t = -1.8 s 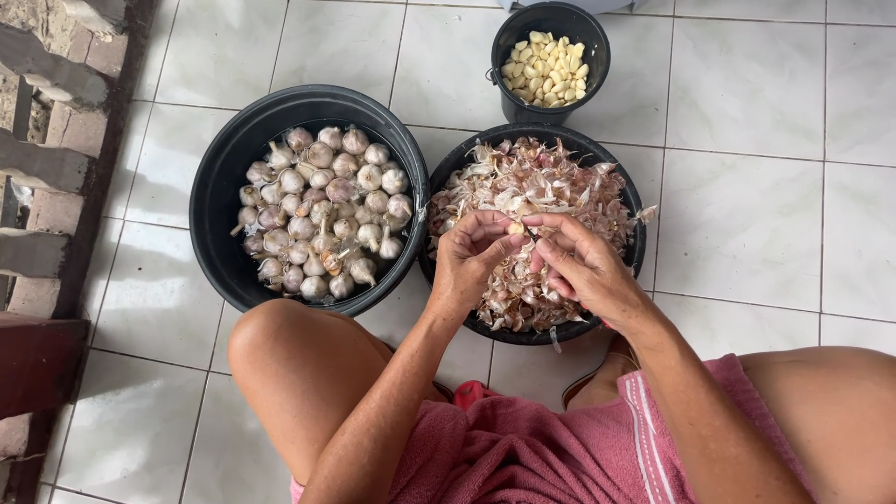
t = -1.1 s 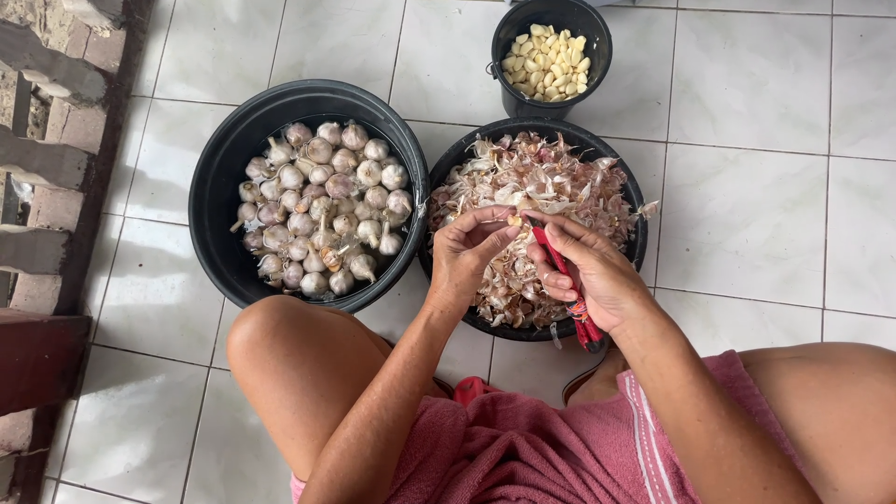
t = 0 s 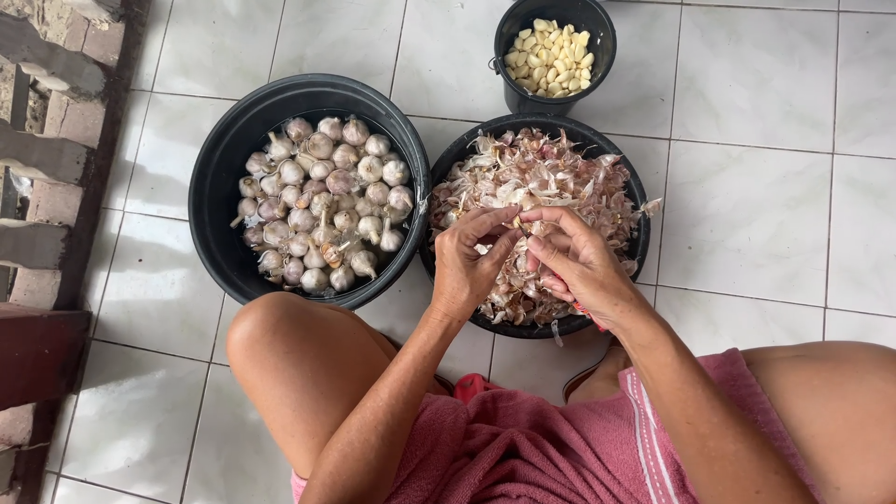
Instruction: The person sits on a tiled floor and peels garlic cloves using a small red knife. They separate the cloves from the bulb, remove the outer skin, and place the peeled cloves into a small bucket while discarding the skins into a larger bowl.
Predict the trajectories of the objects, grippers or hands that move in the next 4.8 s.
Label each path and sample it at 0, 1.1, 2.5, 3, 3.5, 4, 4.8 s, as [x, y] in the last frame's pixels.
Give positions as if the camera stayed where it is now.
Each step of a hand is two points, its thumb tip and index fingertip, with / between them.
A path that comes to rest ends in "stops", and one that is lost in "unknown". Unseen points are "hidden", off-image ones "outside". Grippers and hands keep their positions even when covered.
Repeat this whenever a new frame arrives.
small red knife: [578, 302] [569, 284] [615, 243] [640, 244] [647, 214] [571, 238] [573, 236]
pale garlic clove: [517, 223] [513, 218] [517, 251] hidden hidden hidden hidden
left hand: [523, 231]/[520, 209] [508, 228]/[513, 210] [531, 263]/[518, 250] [542, 257]/[532, 245] [497, 188]/[488, 193] [387, 234]/[390, 234] [368, 275]/[382, 255]
right hand: [530, 239]/[521, 217] [545, 224]/[530, 211] [573, 223]/[578, 221] [592, 224]/[597, 224] [615, 194]/[618, 211] [558, 247]/[566, 225] [556, 240]/[551, 226]

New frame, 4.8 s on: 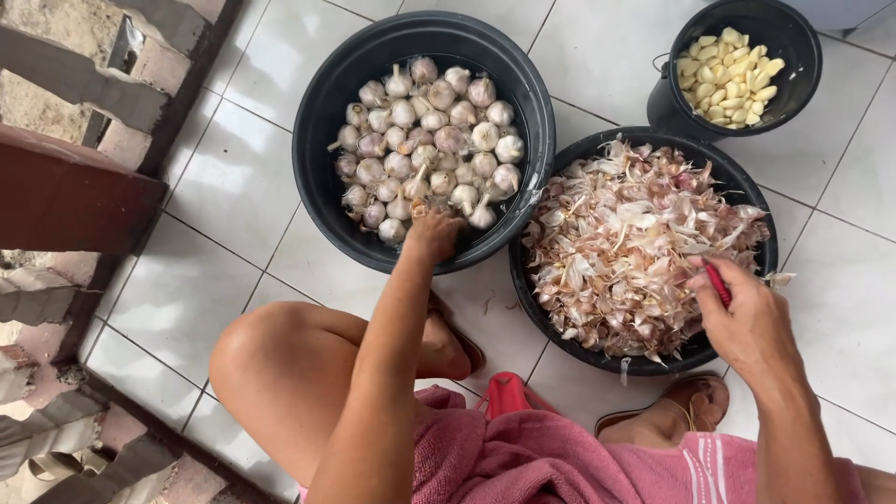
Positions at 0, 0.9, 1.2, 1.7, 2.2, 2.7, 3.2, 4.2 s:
small red knife: [718, 286] [685, 310] [684, 310] [727, 329] [734, 316] [743, 306] [749, 318] [763, 316]
garlic bulb: hidden [641, 258] [649, 280] [670, 274] [667, 298] [674, 288] stops
left hand: [448, 239]/[466, 223] [655, 294]/[653, 232] [666, 317]/[661, 256] [694, 320]/[697, 245] [679, 334]/[685, 269] [705, 331]/[690, 267] [689, 320]/[680, 270] [677, 307]/[672, 259]
right hand: [699, 284]/[692, 264] [670, 308]/[678, 251] [676, 312]/[672, 265] [734, 274]/[714, 248] [678, 313]/[686, 284] [704, 283]/[700, 281] [697, 297]/[704, 273] [713, 293]/[723, 260]

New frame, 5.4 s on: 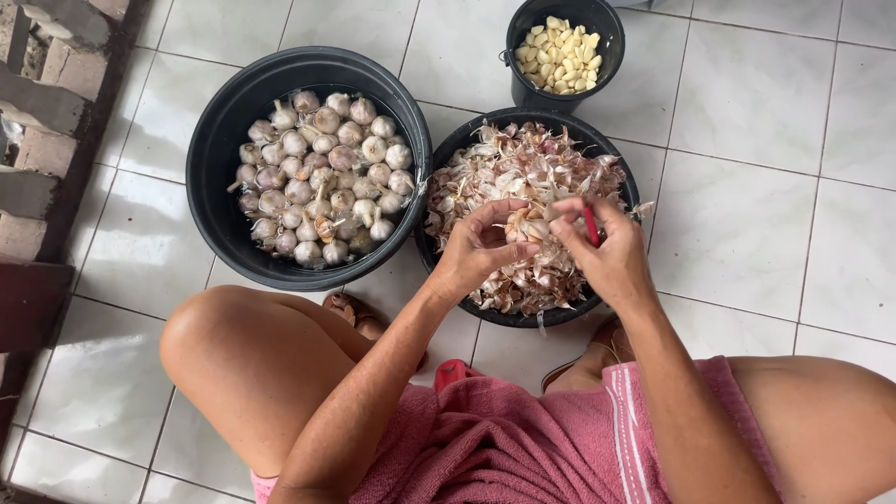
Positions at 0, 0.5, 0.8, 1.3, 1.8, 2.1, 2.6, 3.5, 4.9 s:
small red knife: [591, 230] [581, 246] [603, 230] [601, 250] [586, 269] [588, 272] [578, 271] hidden hidden
garlic bulb: [526, 230] [526, 224] [521, 213] [533, 237] [535, 245] [538, 252] [515, 248] [496, 240] [484, 234]
left hand: [545, 258]/[531, 207] [543, 244]/[529, 206] [524, 229]/[520, 184] [530, 267]/[541, 202] [543, 260]/[555, 220] [544, 271]/[559, 226] [534, 263]/[534, 239] [527, 213]/[526, 212] [527, 216]/[525, 207]
right hand: [556, 226]/[560, 210] [558, 222]/[557, 220] [575, 222]/[574, 219] [558, 237]/[564, 228] [541, 226]/[545, 238] [531, 233]/[544, 246] [539, 250]/[548, 247] [560, 231]/[547, 201] [548, 222]/[535, 206]

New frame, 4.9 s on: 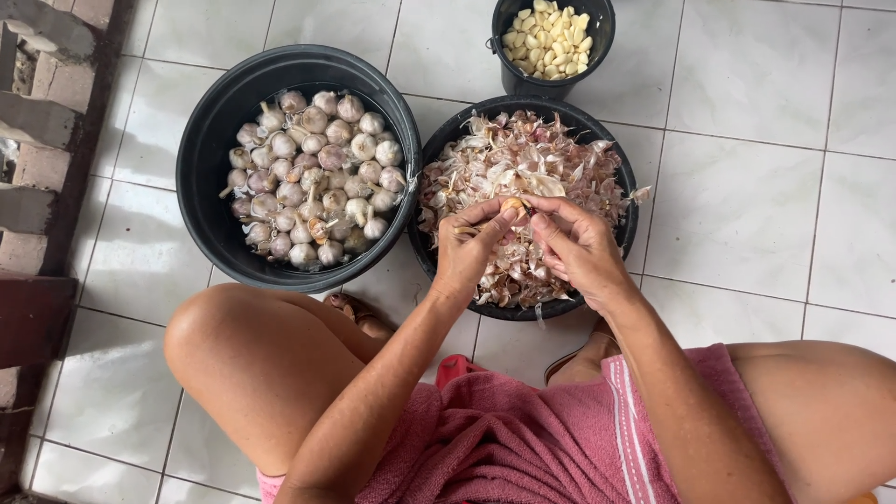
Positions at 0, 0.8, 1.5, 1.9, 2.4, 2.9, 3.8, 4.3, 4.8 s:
small red knife: hidden [559, 269] [586, 281] [571, 244] [569, 238] [567, 243] [560, 219] [552, 222] [570, 221]
garlic bulb: [472, 231] [484, 239] [487, 233] stops
pale garlic clove: [512, 209] [512, 209] [526, 222] [530, 223] [529, 228] [513, 208] [510, 206] [524, 222] [524, 227]
left hand: [515, 211]/[514, 201] [504, 220]/[512, 199] [525, 244]/[521, 219] [536, 239]/[526, 219] [534, 245]/[528, 231] [510, 215]/[514, 203] [509, 212]/[514, 203] [533, 234]/[530, 211] [533, 243]/[526, 227]
right hand: [536, 216]/[523, 199] [545, 218]/[522, 204] [549, 201]/[543, 191] [538, 223]/[538, 219] [536, 232]/[537, 225] [545, 218]/[545, 223] [537, 227]/[542, 227] [531, 225]/[538, 227] [550, 227]/[552, 227]

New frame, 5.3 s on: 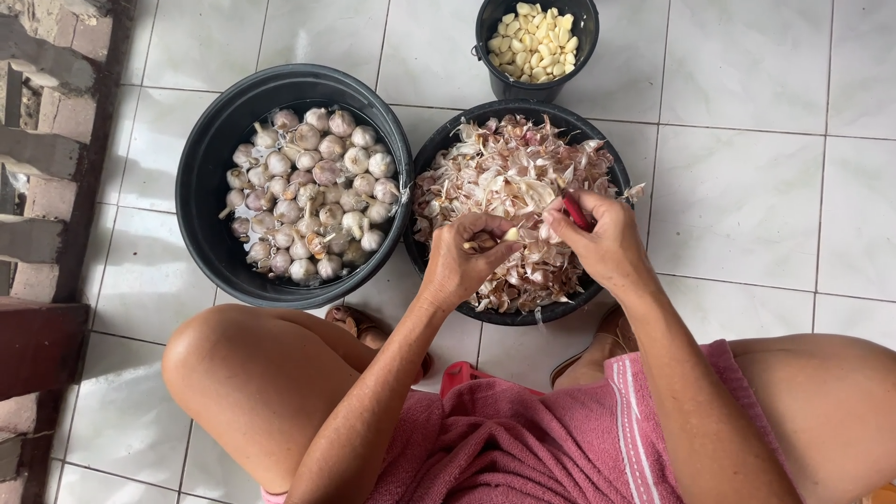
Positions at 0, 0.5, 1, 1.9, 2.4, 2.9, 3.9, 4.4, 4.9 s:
small red knife: [574, 213] [543, 234] [566, 218] [552, 231] [556, 221] [561, 228] [561, 226] [545, 234] [563, 220]
pale garlic clove: [512, 234] [517, 235] [512, 224] [495, 227] [490, 224] [488, 224] [478, 221] [507, 225] [503, 220]
left hand: [521, 249]/[514, 233] [519, 249]/[519, 235] [515, 231]/[520, 223] [520, 247]/[518, 225] [512, 234]/[510, 218] [510, 224]/[509, 221] [494, 219]/[492, 212] [501, 225]/[506, 217] [496, 220]/[506, 230]
right hand: [550, 219]/[550, 216] [532, 239]/[532, 227] [547, 221]/[545, 221] [523, 232]/[525, 231] [530, 230]/[532, 231] [528, 234]/[531, 233] [536, 238]/[532, 212] [520, 235]/[523, 240] [517, 227]/[528, 206]

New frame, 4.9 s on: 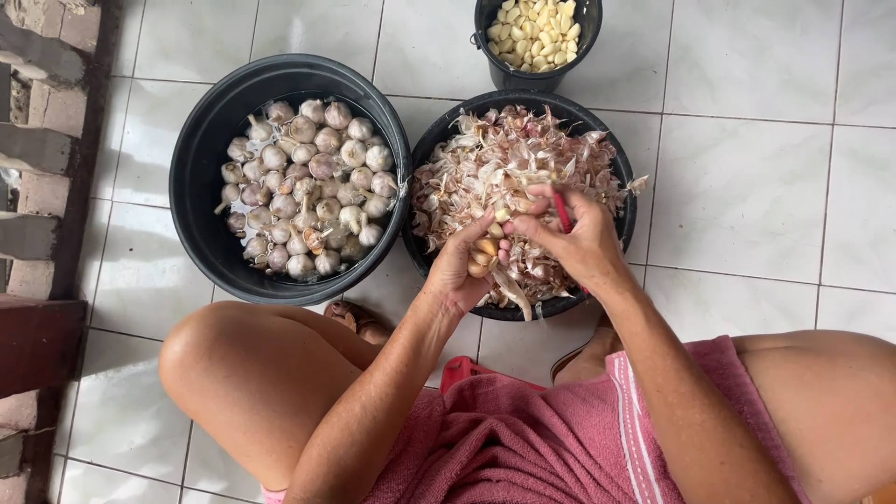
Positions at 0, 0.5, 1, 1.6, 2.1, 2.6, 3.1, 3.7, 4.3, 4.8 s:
small red knife: [563, 214] [543, 226] [566, 212] [578, 202] [558, 224] [565, 240] [566, 252] [581, 247] [548, 218] [534, 238]
garlic bulb: [484, 252] [494, 259] [487, 254] [498, 49] [487, 218] [498, 238] [503, 237] [458, 220] [460, 226] [467, 230]
orange-tinted garlic clove: hidden hidden hidden hidden hidden hidden hidden [550, 204] [488, 210] [500, 212]
left hand: [495, 214]/[505, 224] [506, 220]/[510, 227] [494, 212]/[510, 222] outside/[506, 0] [508, 249]/[500, 193] [521, 263]/[517, 220] [524, 261]/[518, 218] [466, 215]/[458, 186] [500, 222]/[485, 205] [510, 226]/[502, 208]
right hand: [516, 221]/[528, 200] [521, 225]/[532, 228] [549, 215]/[559, 223] [551, 201]/[563, 192] [532, 258]/[551, 211] [510, 242]/[529, 226] [521, 232]/[531, 235] [564, 200]/[563, 197] [550, 223]/[542, 196] [515, 237]/[505, 197]

